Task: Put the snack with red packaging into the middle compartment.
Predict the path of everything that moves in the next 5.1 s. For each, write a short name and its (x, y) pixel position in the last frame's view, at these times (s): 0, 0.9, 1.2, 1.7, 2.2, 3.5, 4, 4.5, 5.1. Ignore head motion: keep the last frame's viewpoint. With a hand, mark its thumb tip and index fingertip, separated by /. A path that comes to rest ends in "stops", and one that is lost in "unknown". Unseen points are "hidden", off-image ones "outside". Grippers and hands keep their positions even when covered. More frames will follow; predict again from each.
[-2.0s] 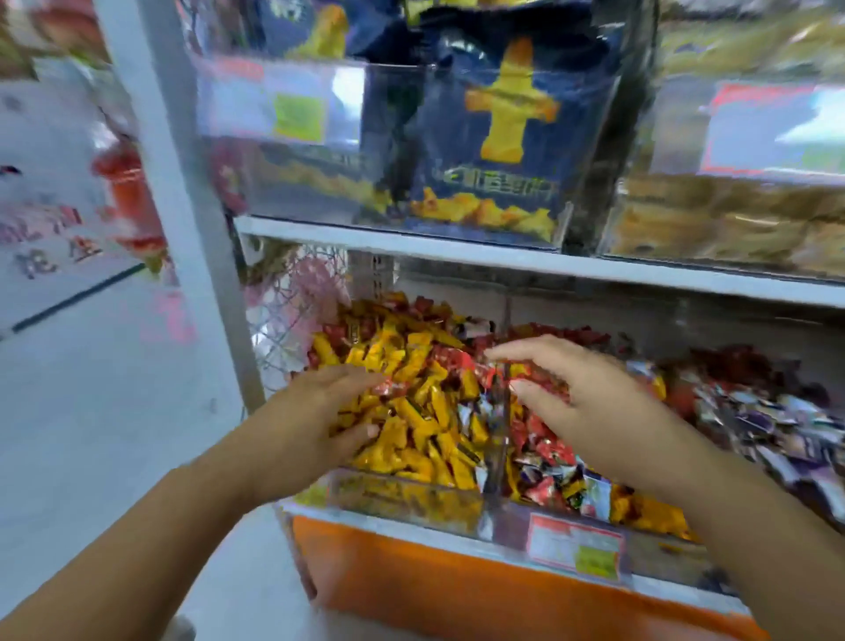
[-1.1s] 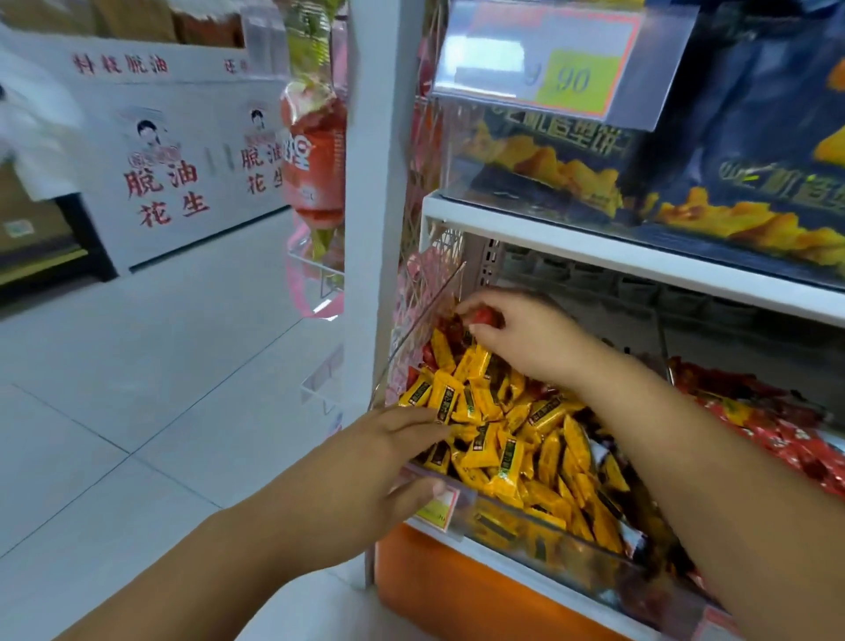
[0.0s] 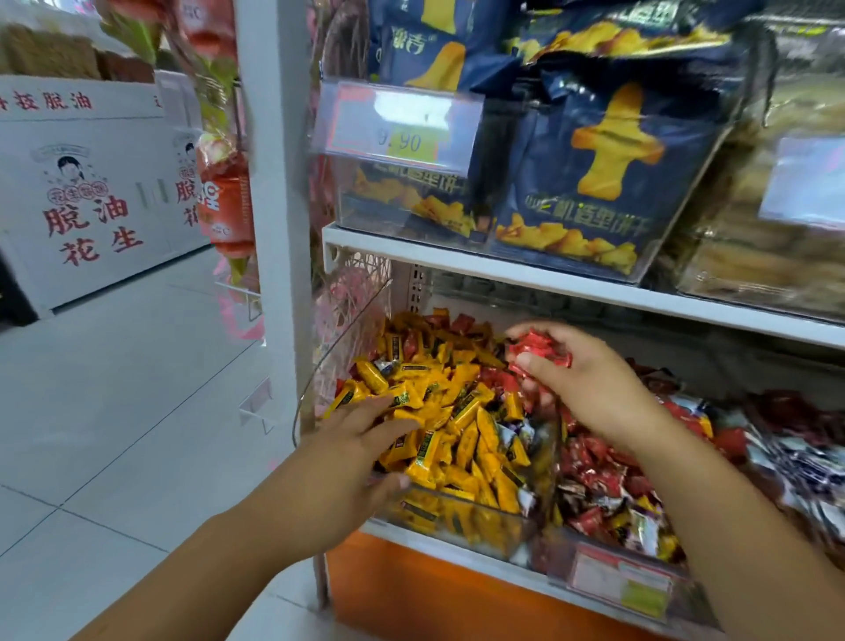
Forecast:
red wrapped candy: hidden (485, 373) (482, 377) (477, 345) (596, 365) hidden hidden hidden hidden
red wrapped candies: hidden hidden hidden hidden hidden (506, 365) (615, 343) hidden hidden
white and blue wrapped candy: hidden hidden hidden hidden hidden (506, 396) (496, 381) (467, 400) (455, 408)
red wrapped candy: hidden hidden hidden hidden hidden hidden (527, 465) (527, 465) (537, 403)
left hand: (417, 474)/(424, 411) (462, 408)/(459, 349) (460, 408)/(472, 373) (464, 424)/(472, 396) (486, 432)/(482, 381) (525, 411)/(496, 392) (498, 397)/(493, 382) (464, 415)/(456, 388) (453, 428)/(444, 398)
right hand: (517, 355)/(504, 337) (486, 410)/(455, 358) (482, 397)/(452, 385) (486, 340)/(483, 336) (609, 368)/(613, 359) (496, 353)/(489, 347) (614, 334)/(613, 329) (514, 434)/(495, 412) (522, 407)/(515, 397)

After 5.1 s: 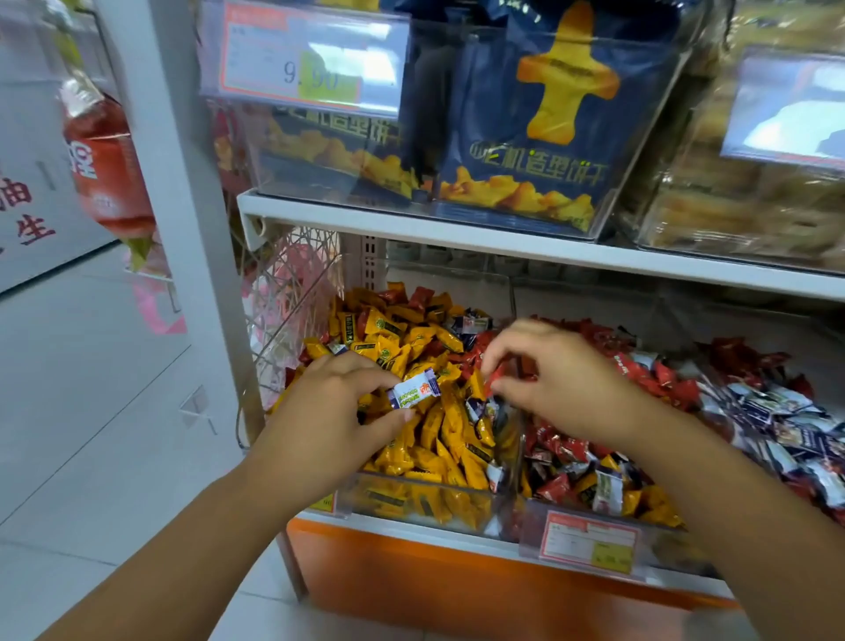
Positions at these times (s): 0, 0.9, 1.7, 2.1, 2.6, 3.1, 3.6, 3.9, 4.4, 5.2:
bunch of red wrapped candies: hidden hidden hidden hidden (400, 308) (417, 339) (366, 321) (345, 314) (406, 307) (322, 353)
left hand: (413, 410)/(402, 379) (515, 396)/(501, 354) (434, 399)/(431, 346) (419, 362)/(407, 350) (406, 398)/(414, 356) (389, 423)/(393, 354) (362, 441)/(365, 364) (378, 435)/(357, 348) (418, 426)/(402, 354) (402, 436)/(400, 371)
right hand: (484, 380)/(475, 372) (776, 370)/(748, 354) (450, 332)/(434, 324) (439, 379)/(403, 355) (389, 314)/(386, 307) (412, 346)/(398, 335) (355, 333)/(353, 317) (332, 319)/(320, 315) (395, 316)/(378, 318) (311, 375)/(308, 341)

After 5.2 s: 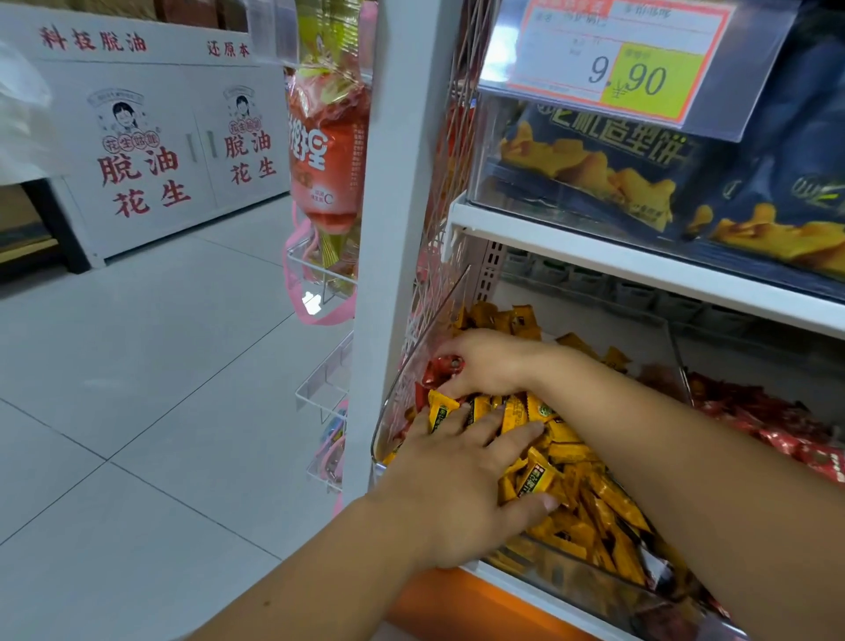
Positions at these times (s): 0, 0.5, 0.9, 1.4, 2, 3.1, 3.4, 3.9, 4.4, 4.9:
bunch of red wrapped candies: (445, 366) (511, 348) (457, 368) outside hidden hidden hidden hidden hidden hidden
red wrapped candies: hidden hidden hidden hidden hidden hidden hidden hidden (475, 339) (450, 357)
left hand: (551, 491)/(546, 411) (552, 498)/(549, 414) (544, 505)/(547, 423) (637, 528)/(612, 414) (695, 532)/(672, 434) (678, 531)/(655, 430) (650, 519)/(603, 400) (504, 504)/(493, 411) (491, 526)/(495, 421) (484, 530)/(491, 424)
right hand: (434, 389)/(428, 350) (487, 362)/(483, 349) (444, 390)/(461, 379) (820, 396)/(821, 361) outside outside outside (442, 378)/(437, 364) (481, 346)/(469, 325) (437, 367)/(439, 356)

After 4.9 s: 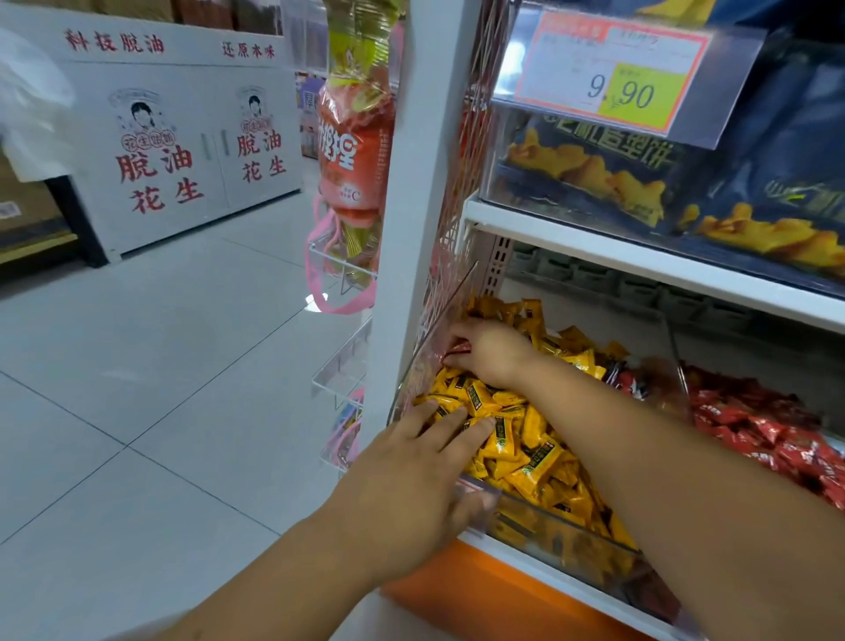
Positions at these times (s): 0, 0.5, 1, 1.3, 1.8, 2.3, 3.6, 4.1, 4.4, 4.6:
red wrapped candies: (458, 348) (671, 338) hidden hidden hidden hidden hidden hidden hidden hidden
white and purple wrapped candies: hidden (541, 371) (541, 371) (532, 367) (562, 366) (594, 365) (574, 381) (632, 347) outside outside
left hand: (490, 498)/(497, 407) (558, 500)/(535, 394) (583, 486)/(567, 399) (550, 467)/(535, 397) (607, 436)/(617, 375) (572, 424)/(574, 400) (543, 432)/(555, 409) (564, 436)/(564, 404) (653, 451)/(648, 420) (679, 449)/(679, 418)
right hand: (445, 357)/(448, 347) (633, 338)/(617, 323) (690, 390)/(662, 366) (535, 369)/(530, 353) (621, 349)/(619, 346) (583, 401)/(576, 365) (573, 399)/(542, 376) (611, 354)/(594, 326) (804, 403)/(796, 378) outside

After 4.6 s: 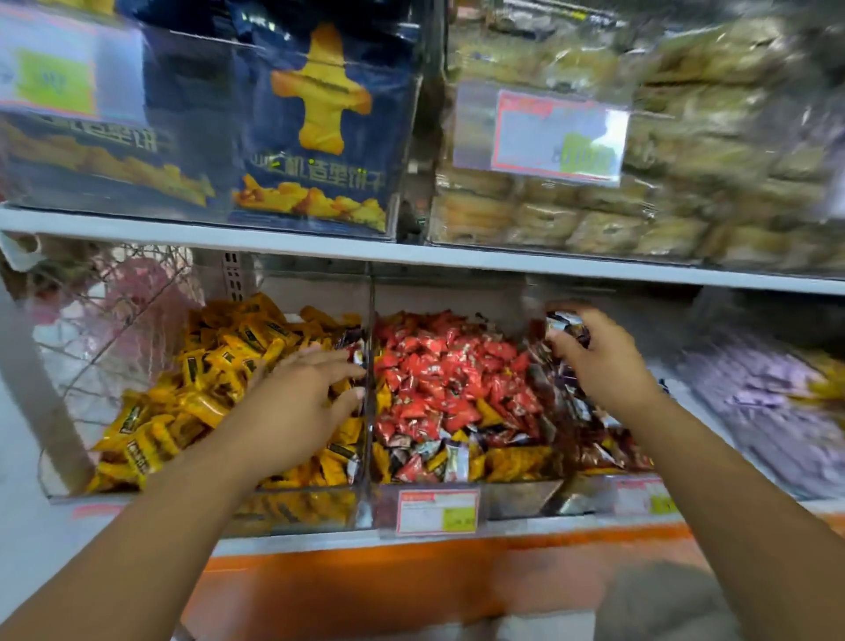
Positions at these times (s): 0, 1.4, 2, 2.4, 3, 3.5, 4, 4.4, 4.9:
red wrapped candies: hidden (328, 372) (319, 358) (408, 321) hidden hidden hidden hidden hidden
white and purple wrapped candies: hidden hidden hidden hidden (344, 393) (339, 398) (331, 382) (333, 391) (321, 371)
left hand: (364, 386)/(370, 361) (301, 417)/(314, 374) (292, 415)/(307, 389) (325, 402)/(332, 363) (291, 424)/(310, 394) (267, 418)/(301, 389) (304, 439)/(305, 387) (292, 437)/(304, 407) (284, 444)/(297, 416)
right hand: (551, 328)/(547, 318) (341, 388)/(302, 378) (307, 354)/(294, 336) (413, 301)/(408, 277) (348, 398)/(316, 392) (352, 420)/(324, 402) (334, 405)/(310, 403) (337, 419)/(311, 415) (314, 378)/(307, 378)

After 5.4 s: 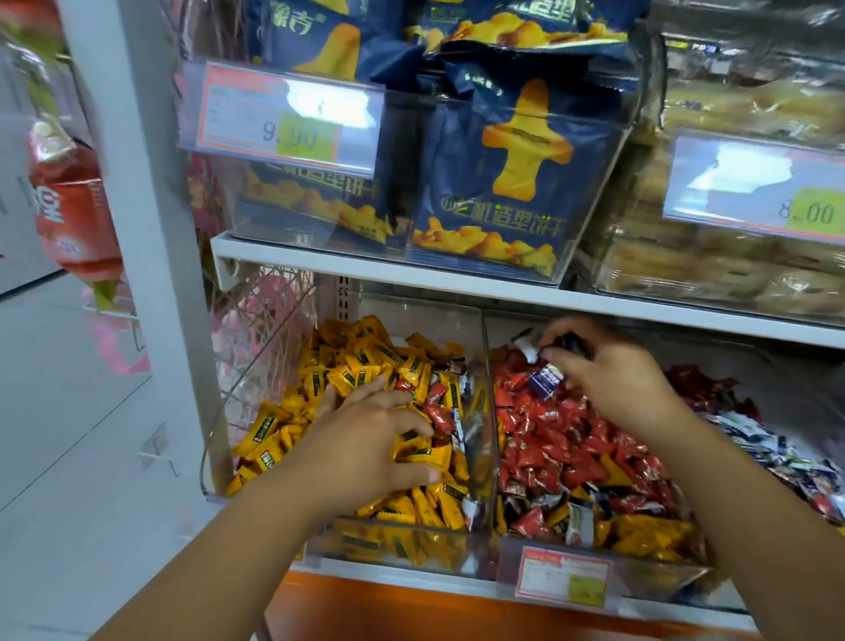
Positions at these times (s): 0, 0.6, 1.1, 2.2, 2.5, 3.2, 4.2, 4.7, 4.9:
white and purple wrapped candies: (549, 362) (577, 388) (604, 374) (739, 371) hidden hidden hidden hidden hidden
left hand: (441, 472)/(438, 425) (477, 478)/(452, 434) (480, 468)/(462, 426) (536, 474)/(492, 420) (502, 454)/(483, 425) (421, 448)/(453, 415) (447, 403)/(452, 362) (445, 410)/(442, 380) (440, 399)/(437, 399)
right hand: (544, 348)/(541, 344) (559, 411)/(556, 362) (590, 380)/(581, 359) (718, 368)/(732, 370) (702, 389)/(695, 370) (475, 437)/(459, 394) (479, 435)/(461, 392) stops

